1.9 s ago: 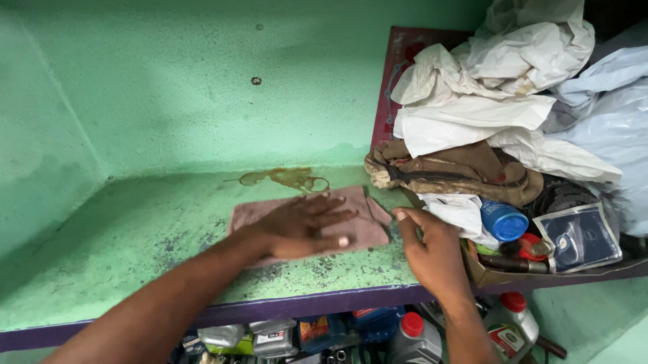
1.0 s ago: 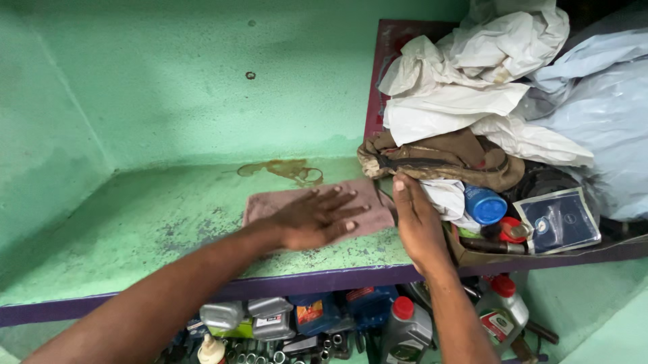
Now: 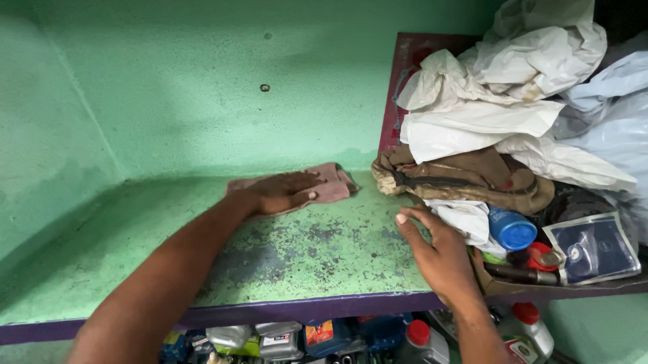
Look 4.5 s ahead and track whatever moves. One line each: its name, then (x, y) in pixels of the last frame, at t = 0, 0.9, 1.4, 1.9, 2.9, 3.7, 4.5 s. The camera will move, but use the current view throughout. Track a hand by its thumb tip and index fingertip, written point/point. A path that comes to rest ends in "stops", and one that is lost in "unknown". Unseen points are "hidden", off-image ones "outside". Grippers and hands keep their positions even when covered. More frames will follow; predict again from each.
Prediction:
pink cleaning cloth: (292, 189) (240, 257) (242, 201) (240, 205) (238, 251) (265, 194) (238, 227)
left hand: (314, 195)/(322, 181) (261, 276)/(291, 248) (261, 207)/(279, 191) (270, 213)/(287, 196) (181, 184)/(186, 161) (165, 173)/(166, 161) (132, 153)/(129, 159)
right hand: (401, 218)/(404, 211) (349, 216)/(360, 197) (328, 188)/(331, 183) (334, 182)/(339, 177) (219, 280)/(205, 250) (228, 200)/(234, 176) (203, 229)/(207, 205)

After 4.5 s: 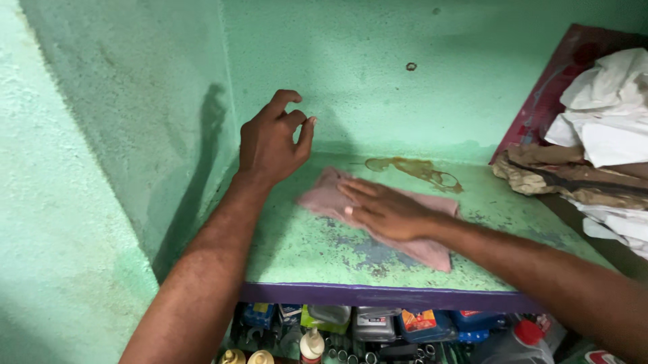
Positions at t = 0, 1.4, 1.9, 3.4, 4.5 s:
pink cleaning cloth: (381, 214) (313, 196) (316, 216) (351, 240) (382, 246)
left hand: (311, 122)/(302, 128) (293, 119)/(286, 123) (292, 127)/(287, 130) (285, 226)/(267, 193) (298, 232)/(269, 201)
right hand: (349, 211)/(342, 186) (268, 206)/(269, 201) (263, 222)/(260, 211) (312, 255)/(296, 214) (348, 260)/(330, 223)

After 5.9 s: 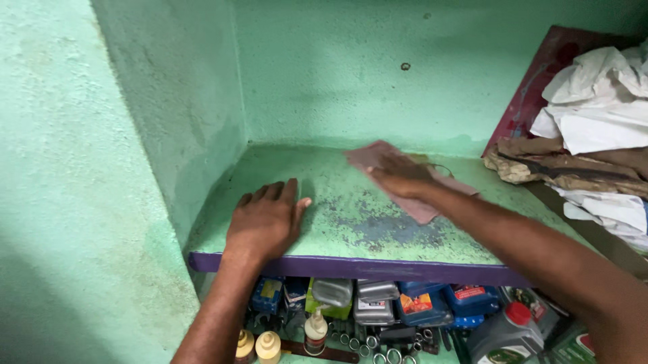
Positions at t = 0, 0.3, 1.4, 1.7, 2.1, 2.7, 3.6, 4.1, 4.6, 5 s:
pink cleaning cloth: (408, 180) (345, 174) (420, 229) (423, 222) (396, 179) (403, 173) (400, 212) (416, 230) (421, 176) (444, 179)
left hand: (304, 202)/(289, 182) (300, 202)/(285, 174) (298, 217)/(294, 199) (306, 218)/(301, 202) (351, 161)/(346, 146) (352, 185)/(345, 144) (359, 177)/(351, 150) (358, 179)/(350, 154) (358, 185)/(347, 160) (358, 184)/(346, 158)
right hand: (365, 171)/(368, 151) (312, 172)/(314, 150) (398, 246)/(371, 214) (400, 236)/(376, 204) (368, 184)/(355, 161) (378, 172)/(368, 154) (371, 221)/(355, 197) (400, 240)/(368, 217) (392, 176)/(381, 158) (419, 175)/(411, 156)

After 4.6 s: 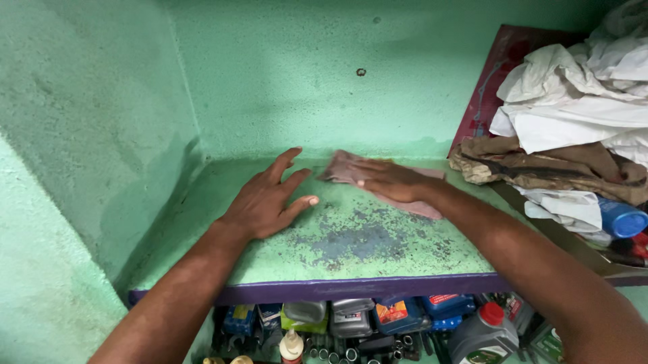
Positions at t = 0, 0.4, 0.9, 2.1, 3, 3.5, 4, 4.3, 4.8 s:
pink cleaning cloth: (387, 182) (412, 182) (395, 223) (359, 244) (353, 224) (338, 187) (378, 240) (370, 235) (360, 178)
left hand: (315, 200)/(306, 172) (315, 199)/(304, 170) (333, 214)/(326, 180) (329, 249)/(308, 250) (377, 235)/(373, 205) (363, 193)/(356, 173) (410, 252)/(400, 220) (396, 247)/(389, 215) (387, 185)/(375, 167)
right hand: (356, 185)/(346, 165) (386, 180)/(378, 160) (361, 236)/(349, 209) (465, 228)/(465, 214) (466, 235)/(466, 218) (471, 226)/(479, 210) (473, 229)/(473, 212) (490, 241)/(475, 215) (494, 235)/(479, 209)

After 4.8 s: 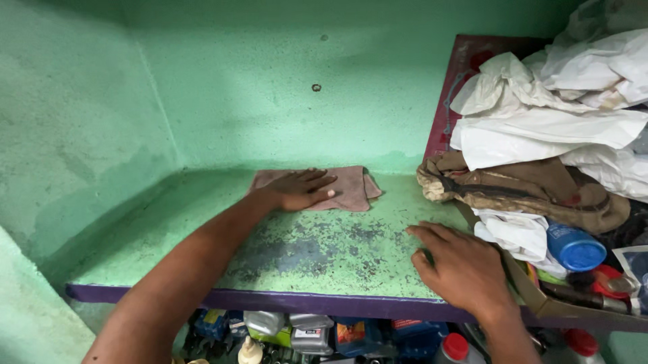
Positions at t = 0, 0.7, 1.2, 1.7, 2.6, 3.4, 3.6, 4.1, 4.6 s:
pink cleaning cloth: (312, 189) (336, 253) (354, 208) (367, 186) (409, 226) (393, 265) (374, 242) (359, 239) (372, 206)
left hand: (333, 196)/(333, 177) (369, 278)/(372, 237) (387, 223)/(384, 195) (400, 197)/(395, 175) (465, 246)/(466, 223) (428, 293)/(443, 257) (396, 258)/(405, 229) (321, 195)/(315, 163) (304, 194)/(303, 167)
right hand: (419, 252)/(412, 223) (455, 233)/(451, 221) (454, 237)/(453, 228) (488, 232)/(481, 228) (514, 252)/(518, 232) (514, 255)/(522, 236) (485, 239)/(494, 215) (342, 246)/(334, 219) (336, 212)/(338, 187)

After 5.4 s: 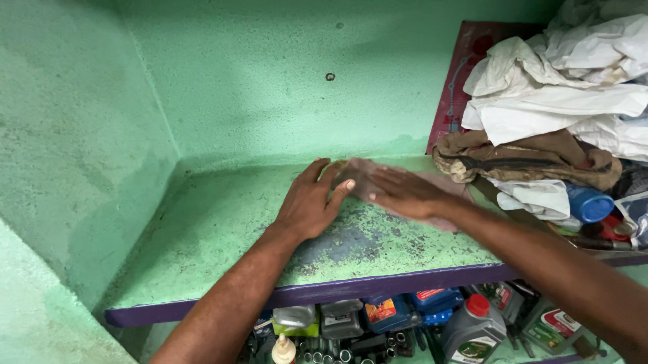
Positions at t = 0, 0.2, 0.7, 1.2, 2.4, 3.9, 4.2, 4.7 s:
pink cleaning cloth: (402, 191) (404, 216) (387, 209) (352, 177) (357, 230) (348, 233) (350, 237) (312, 182)
left hand: (349, 184)/(339, 163) (348, 177)/(335, 154) (298, 208)/(291, 190) (294, 202)/(288, 181) (292, 199)/(279, 183) (279, 199)/(266, 180) (256, 232)/(237, 207) (256, 230)/(231, 204)
right hand: (370, 196)/(364, 170) (371, 233)/(362, 200) (359, 219)/(348, 193) (327, 185)/(318, 166) (327, 248)/(314, 214) (322, 257)/(305, 225) (319, 258)/(304, 223) (284, 192)/(274, 168)

